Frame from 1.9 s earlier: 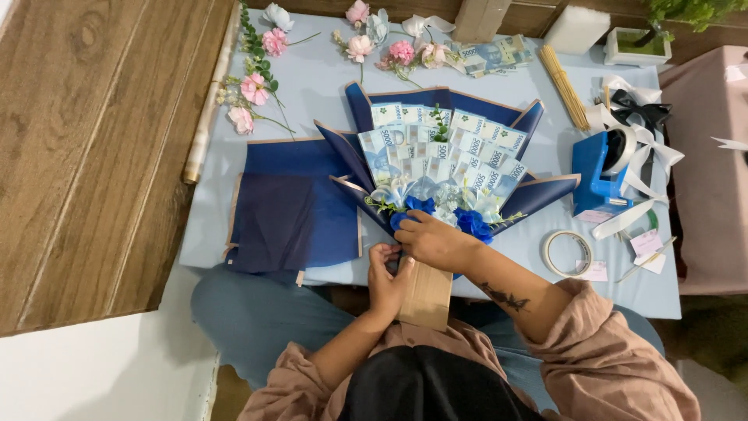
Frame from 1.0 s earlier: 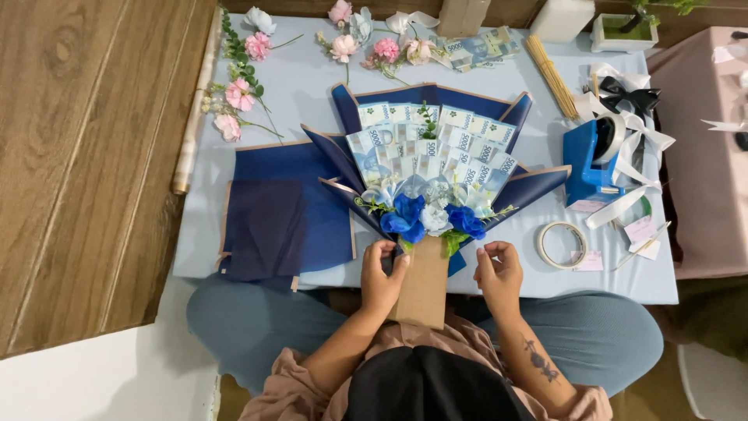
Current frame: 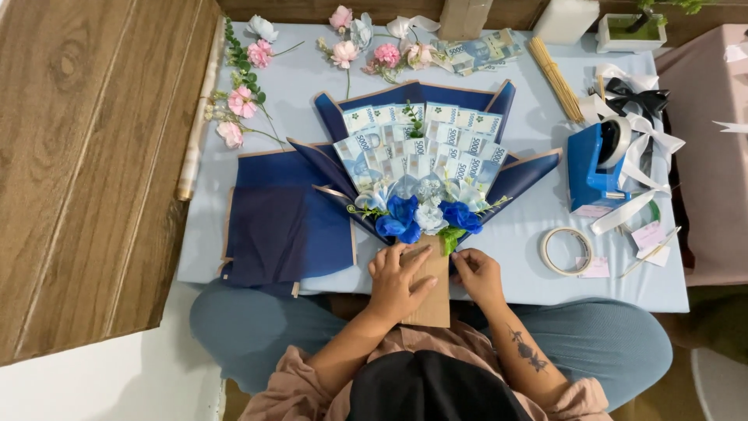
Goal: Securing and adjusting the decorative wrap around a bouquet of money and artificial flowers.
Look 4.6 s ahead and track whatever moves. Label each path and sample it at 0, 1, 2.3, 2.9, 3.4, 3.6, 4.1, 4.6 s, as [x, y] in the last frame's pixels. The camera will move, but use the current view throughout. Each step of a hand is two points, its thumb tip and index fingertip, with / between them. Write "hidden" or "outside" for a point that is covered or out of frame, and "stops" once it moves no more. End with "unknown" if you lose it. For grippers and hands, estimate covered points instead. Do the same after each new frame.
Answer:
piece of clear tape: hidden hidden hidden hidden [621, 182] [611, 200] [555, 229] [454, 251]
left hand: [438, 282]/[433, 250] [332, 211]/[307, 195] [440, 290]/[450, 268] stops
right hand: [455, 256]/[455, 262] [440, 261]/[456, 252] [464, 265]/[451, 256] [636, 188]/[643, 184] [624, 186]/[632, 198] [611, 204]/[620, 213] [552, 228]/[555, 232] [458, 265]/[457, 237]

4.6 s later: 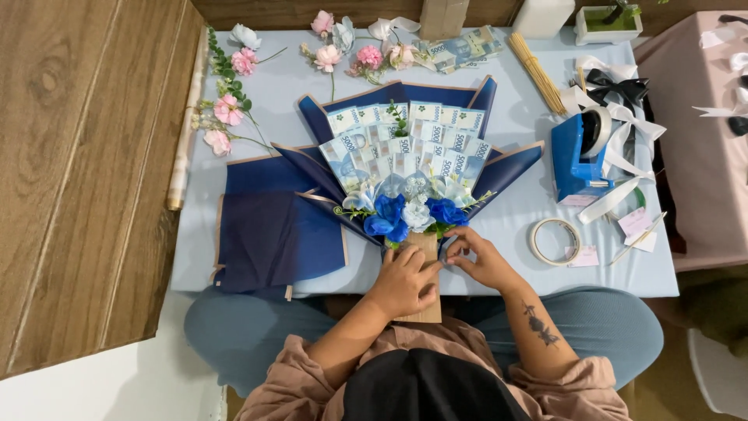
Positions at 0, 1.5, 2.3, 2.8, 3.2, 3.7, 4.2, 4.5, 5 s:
right hand: [449, 262]/[447, 235] [439, 254]/[445, 247] [449, 242]/[445, 248] [471, 241]/[458, 239] [467, 239]/[457, 233] [451, 230]/[449, 230] [463, 252]/[462, 254] [457, 253]/[457, 258] [443, 251]/[442, 254]

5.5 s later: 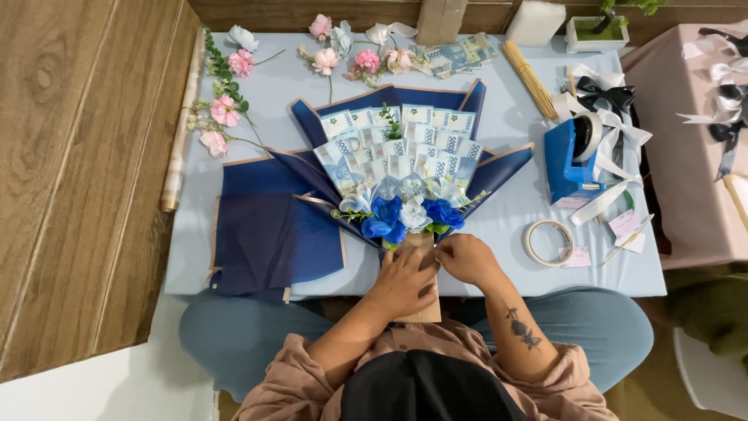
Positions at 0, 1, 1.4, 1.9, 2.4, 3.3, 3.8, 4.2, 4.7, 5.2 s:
money and flower bouquet in navy wrap: [402, 181] [404, 182] [401, 180] [402, 182] [403, 180] [392, 162] [358, 160] [358, 161] [363, 167] [363, 167]
navy wrapping sheet with gold edge: [306, 215] [306, 215] [306, 215] [306, 215] [315, 218] [450, 220] [457, 209] [455, 211] [451, 215] [442, 204]
left hand: [434, 288]/[434, 270] [437, 288]/[438, 266] [435, 288]/[439, 263] [366, 260]/[369, 257] [366, 265]/[351, 239] [401, 271]/[384, 250] [384, 253]/[366, 244] stops
right hand: [443, 257]/[441, 255] [453, 242]/[453, 247] [437, 256]/[435, 256] [438, 252]/[442, 258] [419, 268]/[438, 255] [409, 266]/[421, 250] [451, 264]/[457, 245] [457, 261]/[484, 260] [492, 223]/[494, 207] [442, 224]/[451, 208]

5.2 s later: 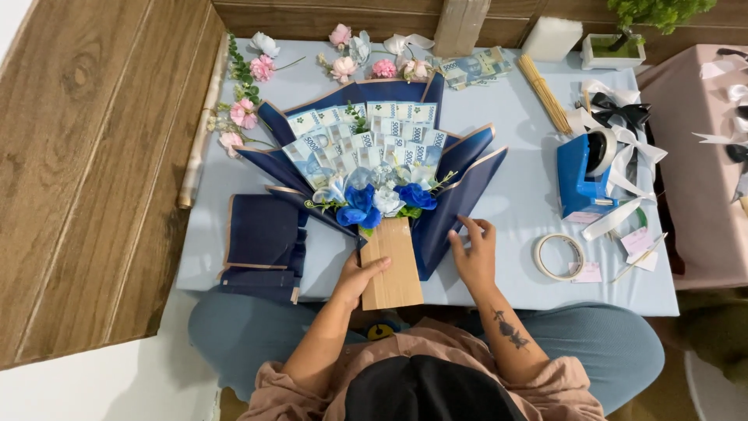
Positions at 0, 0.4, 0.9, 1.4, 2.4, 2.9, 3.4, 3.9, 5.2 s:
money and flower bouquet in navy wrap: [375, 173] [374, 168] [371, 165] [363, 166] [366, 167] [364, 166] [363, 166] [390, 167] [408, 182]
navy wrapping sheet with gold edge: [451, 213] [453, 218] [455, 229] [453, 232] [453, 229] [463, 231] [456, 229] [468, 214] [468, 217]
left hand: [394, 259]/[377, 251] [394, 265]/[375, 251] [393, 266]/[373, 246] [388, 262]/[369, 246] [388, 264]/[370, 247] [386, 263]/[368, 247] [385, 263]/[369, 247] [418, 262]/[396, 246] [390, 271]/[384, 258]
right hand: [451, 233]/[460, 218] [450, 249]/[479, 214] [465, 248]/[473, 250] [456, 258]/[486, 224] [470, 245]/[480, 237] [489, 242]/[482, 224] [474, 242]/[479, 221] [456, 240]/[461, 224] [461, 246]/[473, 244]

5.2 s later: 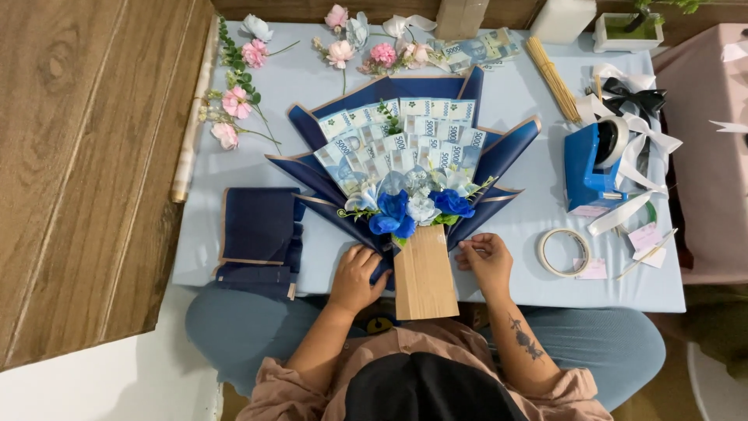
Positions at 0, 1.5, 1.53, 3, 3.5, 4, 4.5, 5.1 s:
left hand: [390, 272]/[384, 258] [379, 254]/[380, 254] [379, 254]/[380, 253] [381, 256]/[380, 242] [382, 250]/[382, 243] [391, 250]/[381, 246] [391, 248]/[383, 242] [403, 267]/[393, 250]
right hand: [462, 244]/[475, 241] [394, 247]/[391, 245] [394, 248]/[391, 245] [389, 250]/[387, 246] [389, 258]/[395, 238] [400, 266]/[400, 250] stops

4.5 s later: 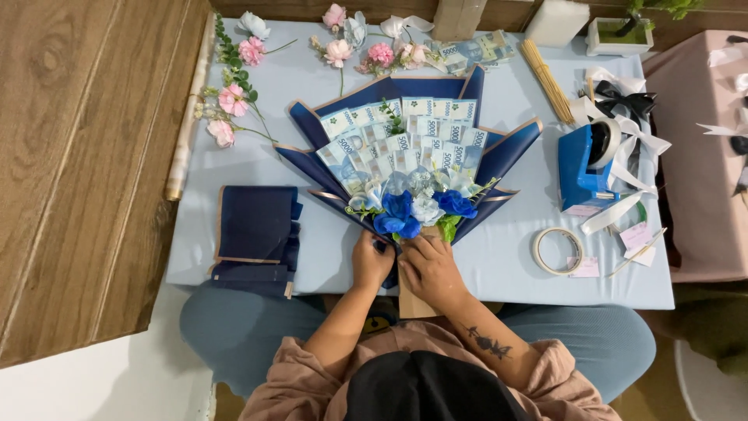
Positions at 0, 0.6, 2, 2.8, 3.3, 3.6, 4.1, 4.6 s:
left hand: [389, 245]/[382, 239] [401, 264]/[391, 246] [425, 297]/[425, 258] [382, 270]/[388, 262] [388, 280]/[387, 264] [387, 285]/[386, 268] [386, 282]/[386, 262] [387, 288]/[385, 270]
right hand: [398, 261]/[400, 250] [400, 259]/[400, 244] [461, 230]/[467, 240] [470, 237]/[472, 247] [471, 232]/[494, 224] [471, 227]/[495, 219] [467, 226]/[494, 213] [467, 234]/[499, 219]

